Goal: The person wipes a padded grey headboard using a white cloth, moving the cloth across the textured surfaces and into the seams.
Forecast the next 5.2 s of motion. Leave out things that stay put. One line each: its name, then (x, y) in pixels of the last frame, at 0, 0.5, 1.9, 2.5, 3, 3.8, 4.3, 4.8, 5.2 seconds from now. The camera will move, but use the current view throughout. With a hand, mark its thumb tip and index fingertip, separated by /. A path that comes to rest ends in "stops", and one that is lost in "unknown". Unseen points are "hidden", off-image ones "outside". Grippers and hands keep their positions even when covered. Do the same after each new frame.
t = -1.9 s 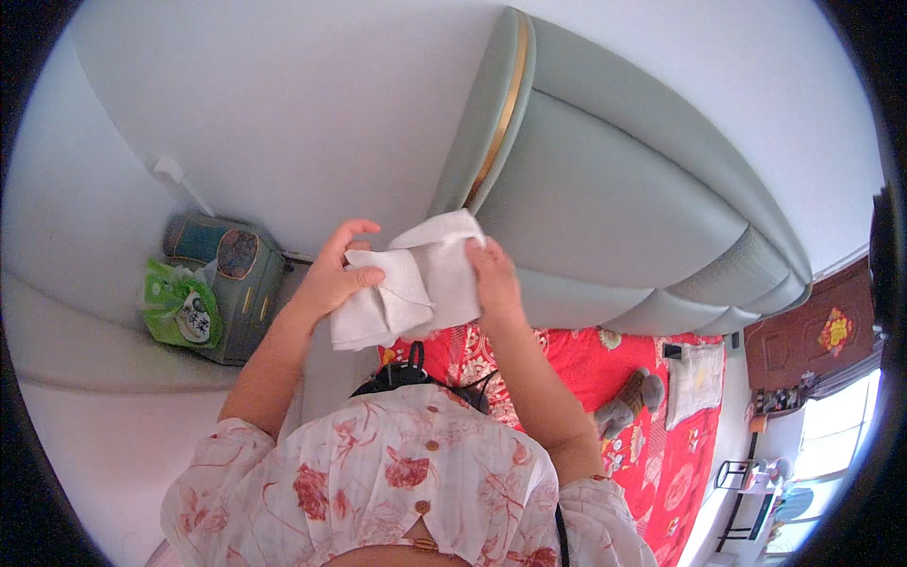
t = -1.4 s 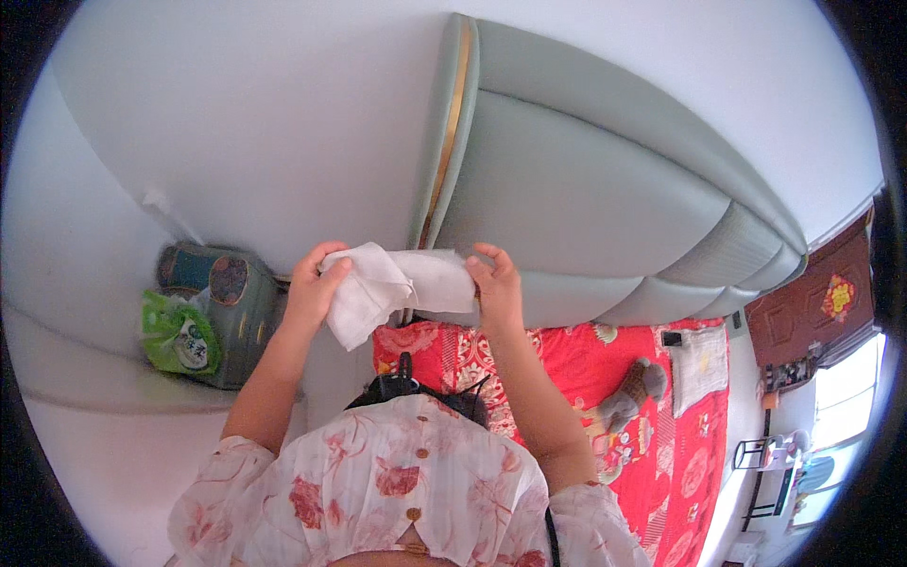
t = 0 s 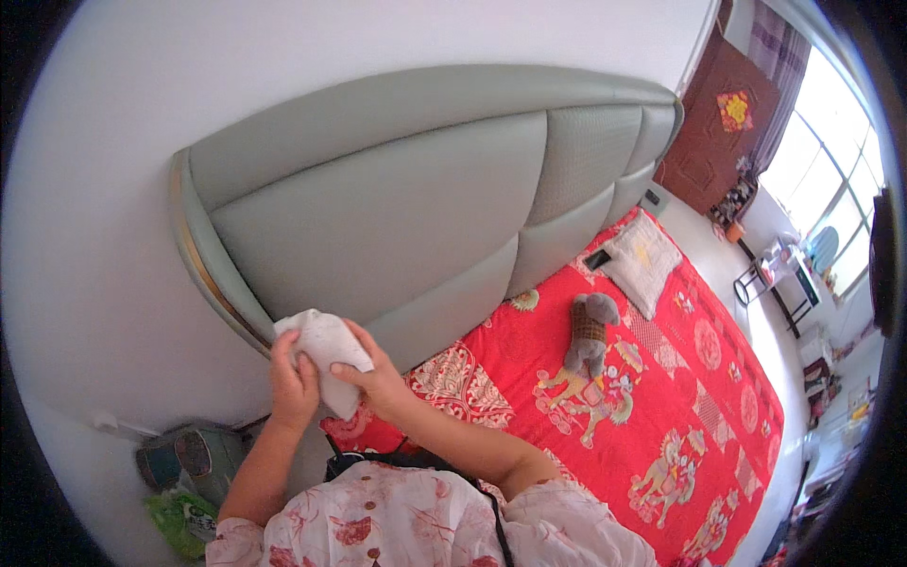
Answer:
white cloth: (329, 354) (366, 276) (369, 168) (586, 79) (542, 67) (519, 66) (393, 89) (465, 65) (352, 87)
left hand: (302, 357)/(291, 334) (291, 310)/(289, 280) (207, 267)/(161, 237) (192, 286)/(146, 259) (182, 291)/(131, 276) (204, 284)/(155, 253) (201, 279)/(152, 255) (203, 283)/(154, 258) (211, 273)/(163, 239)
right hand: (332, 371)/(338, 328) (379, 289)/(395, 257) (382, 180)/(373, 150) (583, 81)/(594, 69) (527, 63)/(530, 55) (513, 61)/(518, 52) (397, 93)/(399, 69) (454, 68)/(466, 57) (361, 83)/(368, 61)

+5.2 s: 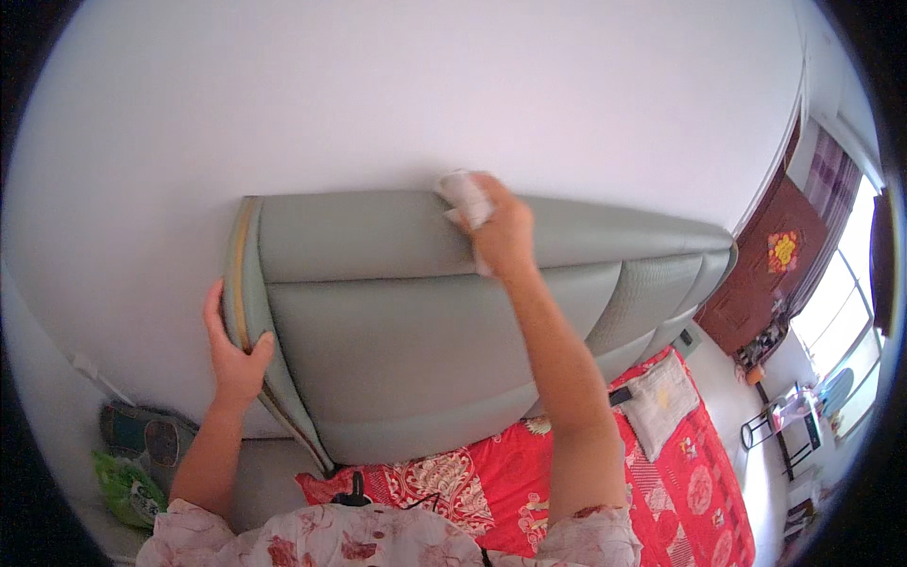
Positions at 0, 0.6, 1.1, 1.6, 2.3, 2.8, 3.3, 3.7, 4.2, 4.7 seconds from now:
white cloth: (466, 203) (375, 197) (414, 201) (450, 224) (310, 368) (239, 426) (239, 425) (275, 446) (265, 447) (251, 441)
left hand: (264, 336)/(221, 281) (281, 335)/(238, 278) (282, 336)/(238, 280) (284, 337)/(238, 281) (252, 402)/(227, 359) (201, 424)/(195, 409) (246, 435)/(224, 411) (253, 431)/(254, 422) (230, 420)/(240, 421) (203, 416)/(218, 417)
right hand: (476, 202)/(490, 179) (382, 198)/(395, 168) (411, 206)/(423, 177) (440, 238)/(462, 209) (317, 352)/(302, 335) (231, 401)/(232, 395) (240, 421)/(239, 406) (303, 436)/(304, 436) (291, 446)/(291, 433) (302, 435)/(299, 422)

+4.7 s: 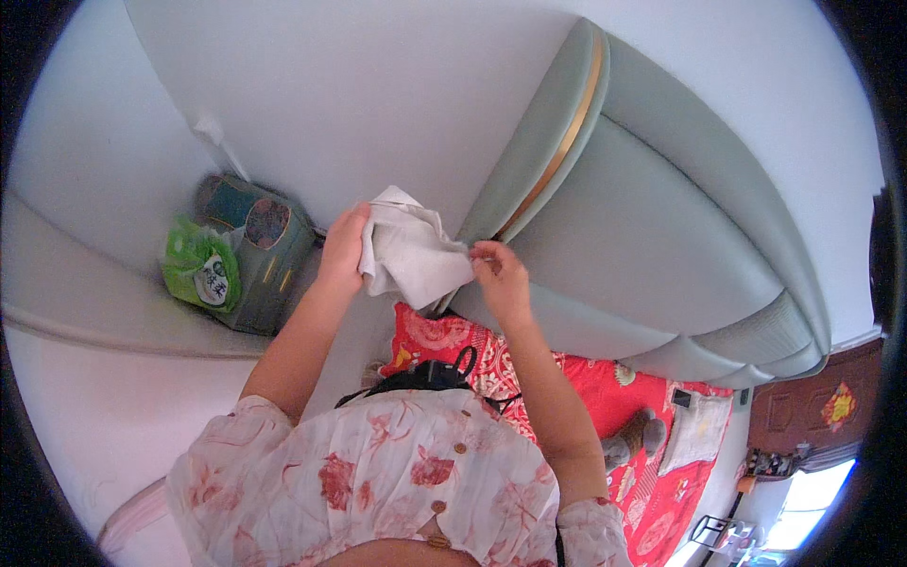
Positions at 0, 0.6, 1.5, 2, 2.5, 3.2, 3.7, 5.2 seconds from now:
white cloth: (411, 249) (453, 246) (417, 230) (432, 243) (419, 238) (656, 307) (760, 311) (735, 243)
left hand: (366, 203)/(380, 211) (434, 257)/(437, 247) (372, 212)/(396, 197) (385, 222)/(392, 208) (414, 235)/(422, 218) (451, 172)/(445, 133) (461, 162)/(409, 124) (494, 164)/(447, 120)
right hand: (474, 265)/(476, 251) (460, 264)/(464, 266) (483, 288)/(489, 265) (463, 259)/(466, 243) (448, 275)/(468, 225) (656, 312)/(674, 305) (767, 304)/(779, 299) (718, 246)/(743, 235)

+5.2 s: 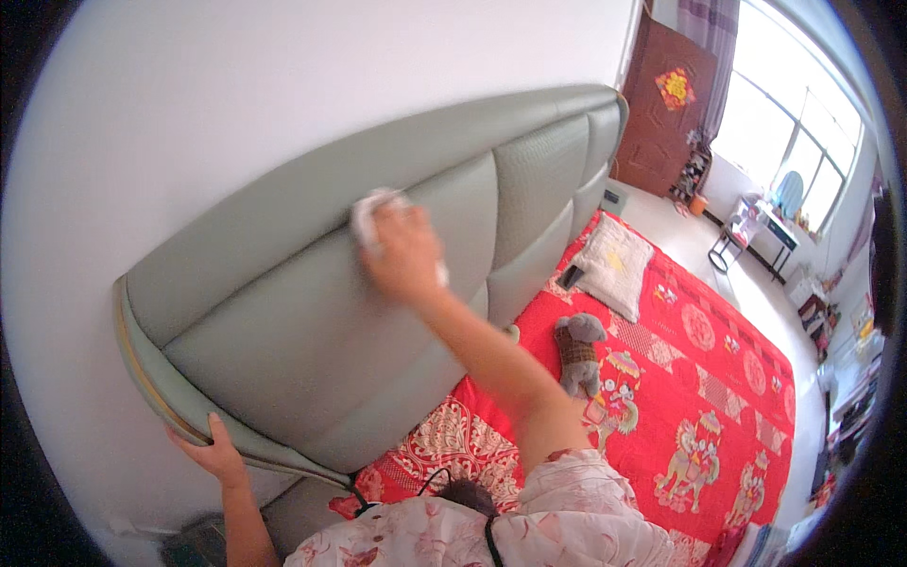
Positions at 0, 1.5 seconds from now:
white cloth: (380, 224) (477, 199)
left hand: (206, 414)/(166, 419) (189, 419)/(154, 424)
right hand: (372, 247)/(377, 210) (447, 216)/(475, 191)

